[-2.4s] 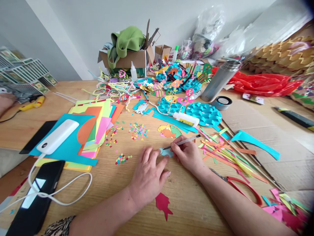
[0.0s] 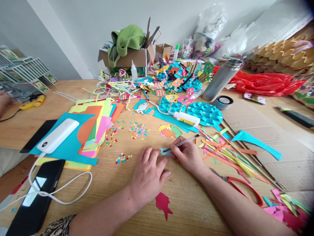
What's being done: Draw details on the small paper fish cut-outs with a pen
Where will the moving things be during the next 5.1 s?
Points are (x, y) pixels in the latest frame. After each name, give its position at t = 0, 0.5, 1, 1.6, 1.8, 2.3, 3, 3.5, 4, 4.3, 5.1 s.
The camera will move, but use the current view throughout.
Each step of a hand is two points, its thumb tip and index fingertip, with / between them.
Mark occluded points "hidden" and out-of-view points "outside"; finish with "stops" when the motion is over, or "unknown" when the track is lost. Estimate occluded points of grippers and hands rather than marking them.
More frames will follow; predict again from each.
pen: (181, 144) (180, 144) (179, 144) (187, 141) (189, 141) (182, 143) stops
right hand: (171, 147)/(174, 152) (170, 147)/(173, 152) (169, 147)/(172, 153) (173, 139)/(176, 144) (175, 139)/(178, 144) (168, 144)/(172, 150) stops

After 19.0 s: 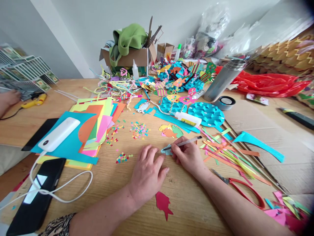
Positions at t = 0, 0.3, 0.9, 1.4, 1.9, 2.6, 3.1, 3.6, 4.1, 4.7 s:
pen: (182, 144) (182, 144) (182, 143) (193, 143) (194, 144) (182, 153) (181, 155) (187, 152) (193, 151) (195, 152)
light blue paper fish: (166, 151) (166, 151) (166, 151) (169, 150) (169, 150) (165, 146) (165, 142) stops
left hand: (166, 167)/(167, 158) (166, 167)/(167, 158) (166, 167)/(167, 158) (165, 167)/(166, 156) (165, 167)/(166, 157) (162, 161)/(163, 152) (163, 160)/(165, 149) (168, 162)/(173, 160) (157, 224)/(168, 202) (166, 201)/(172, 192)
right hand: (170, 144)/(173, 150) (170, 143)/(173, 150) (170, 144)/(173, 150) (181, 139)/(183, 143) (179, 141)/(181, 145) (173, 148)/(170, 146) (175, 148)/(170, 149) (178, 147)/(171, 144) (183, 145)/(178, 141) (184, 145)/(179, 143)

